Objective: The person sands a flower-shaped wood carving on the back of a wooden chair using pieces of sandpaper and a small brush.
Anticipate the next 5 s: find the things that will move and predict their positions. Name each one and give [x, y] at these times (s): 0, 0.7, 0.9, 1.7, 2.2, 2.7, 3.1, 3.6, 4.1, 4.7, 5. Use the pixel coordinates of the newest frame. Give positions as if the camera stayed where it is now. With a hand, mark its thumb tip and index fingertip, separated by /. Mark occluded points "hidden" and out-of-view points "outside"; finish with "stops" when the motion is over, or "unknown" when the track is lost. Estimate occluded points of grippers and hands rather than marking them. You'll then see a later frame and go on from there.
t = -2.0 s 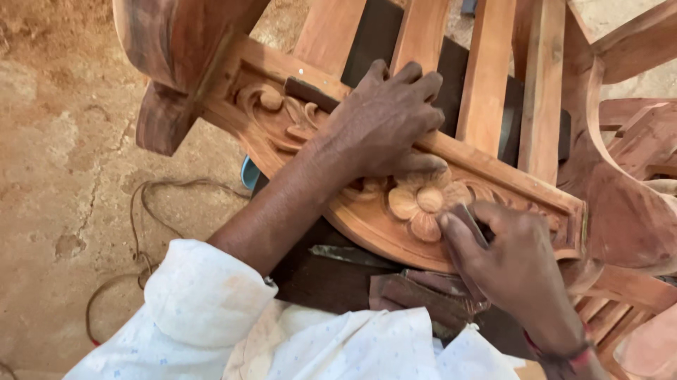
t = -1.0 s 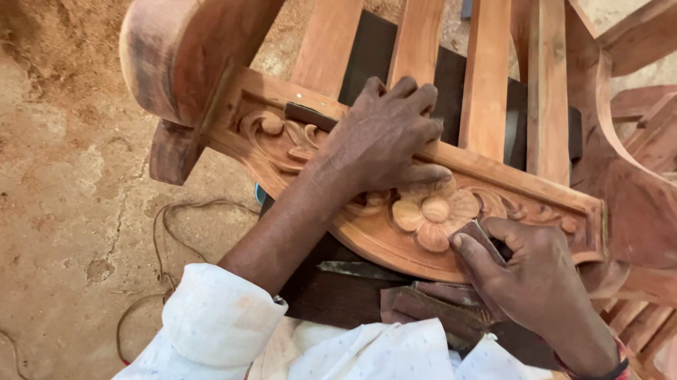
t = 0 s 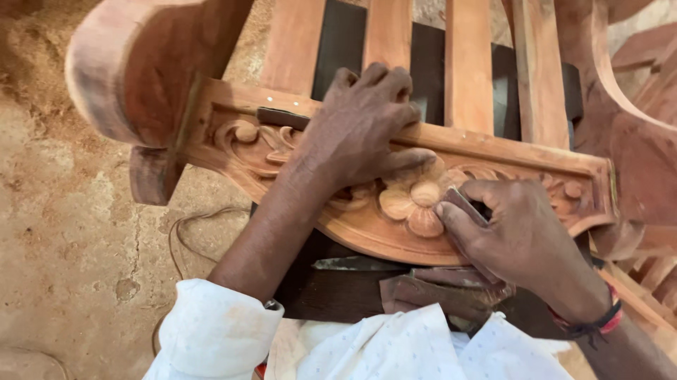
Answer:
folded reddish-brown sandpaper piece: [467, 216] [470, 224] [460, 213] [471, 205] [380, 157] [374, 187] hidden hidden hidden hidden hidden
left hand: [430, 168]/[405, 127] [421, 165]/[402, 122] [423, 165]/[401, 125] [452, 127]/[429, 116] [410, 155]/[396, 167] [386, 193]/[369, 184] [389, 193]/[365, 181] [369, 201]/[366, 180] [379, 197]/[374, 184] [389, 193]/[370, 185] [379, 194]/[362, 185]
right hand: [448, 212]/[462, 224] [445, 217]/[453, 218] [442, 213]/[453, 216] [462, 160]/[459, 176] [473, 137]/[460, 117] [463, 129]/[458, 114] [456, 131]/[452, 121] [457, 130]/[453, 130] stops

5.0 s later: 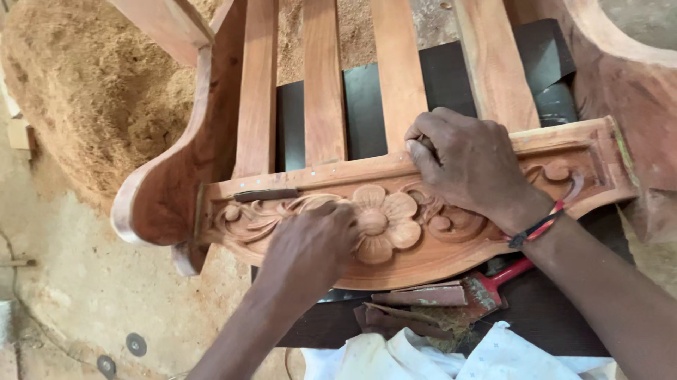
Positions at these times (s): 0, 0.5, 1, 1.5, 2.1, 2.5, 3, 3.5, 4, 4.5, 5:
left hand: [355, 231]/[341, 227] [356, 229]/[343, 229] [353, 232]/[341, 227] [356, 230]/[348, 229] [361, 230]/[347, 232] [360, 229]/[349, 227] [352, 246]/[347, 234] [359, 232]/[348, 232] stops
right hand: [409, 144]/[416, 146] [412, 142]/[419, 143] [416, 139]/[421, 140] [417, 137]/[424, 139] [415, 140]/[419, 139] [445, 123]/[447, 111] [361, 251]/[358, 198] [503, 136]/[515, 113] [490, 147]/[499, 127] [490, 151]/[496, 132] [493, 148]/[501, 132]

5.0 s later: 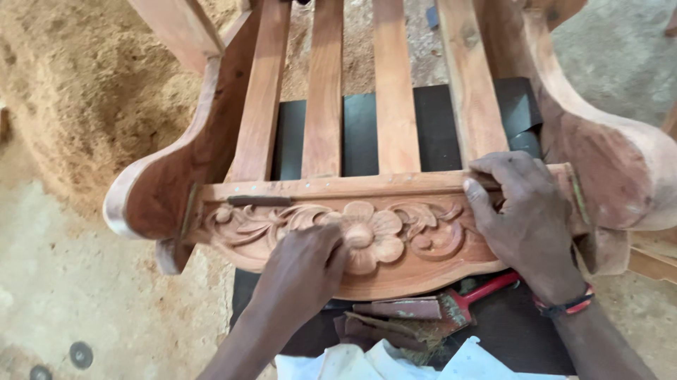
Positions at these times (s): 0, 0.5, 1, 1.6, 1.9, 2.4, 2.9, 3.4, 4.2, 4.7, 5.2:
left hand: [346, 244]/[334, 249] [345, 240]/[333, 246] [347, 238]/[335, 243] [351, 234]/[339, 239] stops
right hand: [472, 180]/[480, 167] [474, 178]/[480, 166] [475, 178]/[478, 168] [477, 178]/[480, 167] [480, 175]/[482, 167] [482, 180]/[483, 170] [483, 178]/[483, 168] [483, 178]/[483, 168] stops

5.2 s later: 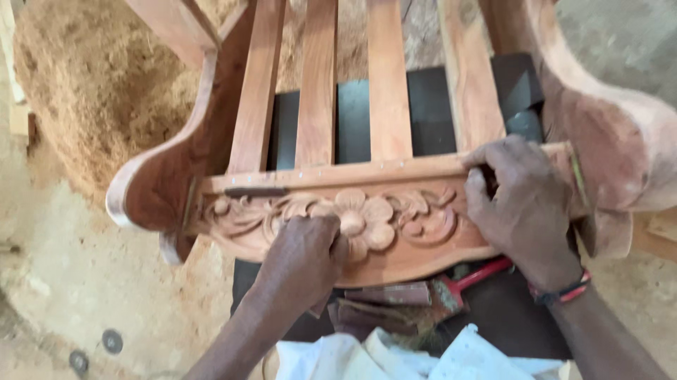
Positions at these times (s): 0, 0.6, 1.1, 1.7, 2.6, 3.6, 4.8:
folded reddish-brown sandpaper piece: [319, 304] [320, 306] [335, 269] [402, 267] [408, 277] [420, 279] [398, 288]
left hand: [344, 231]/[330, 241] [337, 234]/[330, 244] [325, 218]/[323, 237] [312, 148]/[310, 134] [356, 138]/[349, 139] [370, 189]/[357, 180] [364, 192]/[351, 185]
right hand: [478, 169]/[476, 162] [481, 167]/[481, 162] [478, 163]/[480, 154] [395, 257]/[397, 216] [383, 241]/[416, 262] [402, 233]/[423, 267] [381, 236]/[400, 263]

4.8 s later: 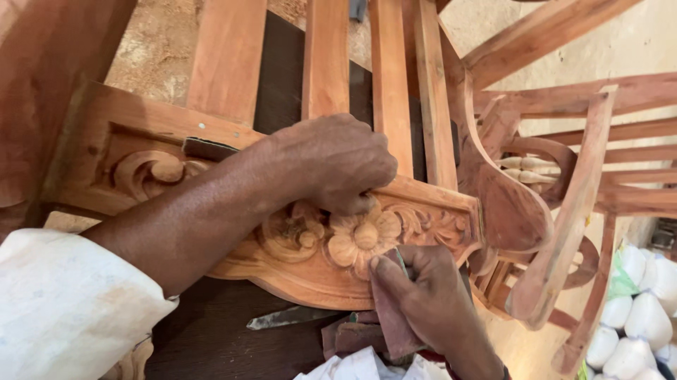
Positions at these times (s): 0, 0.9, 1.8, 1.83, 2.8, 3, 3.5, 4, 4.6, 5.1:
folded reddish-brown sandpaper piece: [394, 309] [388, 296] [394, 299] [395, 303] [392, 300] [395, 306] [399, 300] [392, 291] [395, 299] [392, 292]
right hand: [376, 255]/[387, 284] [376, 250]/[391, 272] [381, 254]/[399, 283] [379, 255]/[396, 282] [375, 255]/[395, 283] [379, 258]/[393, 284] [385, 253]/[400, 280] stops

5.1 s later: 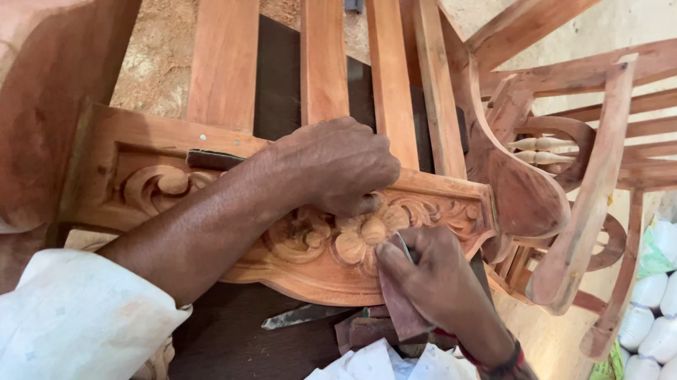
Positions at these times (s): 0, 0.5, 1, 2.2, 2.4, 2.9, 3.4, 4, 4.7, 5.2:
folded reddish-brown sandpaper piece: [399, 292] [440, 269] [413, 268] [408, 276] [408, 277] [405, 269] [398, 263] [402, 268] [407, 274] [406, 275]
left hand: [364, 204]/[356, 192] [359, 203]/[348, 189] [364, 203]/[351, 188] [356, 200]/[352, 187] [360, 199]/[350, 186] [361, 201]/[352, 185] [357, 201]/[353, 192] [351, 196]/[355, 185] [362, 206]/[357, 190] [356, 198]/[355, 183]
right hand: [386, 253]/[404, 278] [434, 237]/[423, 252] [385, 250]/[406, 280] [386, 251]/[399, 276] [386, 250]/[404, 272] [386, 247]/[397, 271] [382, 251]/[397, 267] [385, 249]/[397, 270] [381, 254]/[395, 272] [384, 250]/[400, 278]

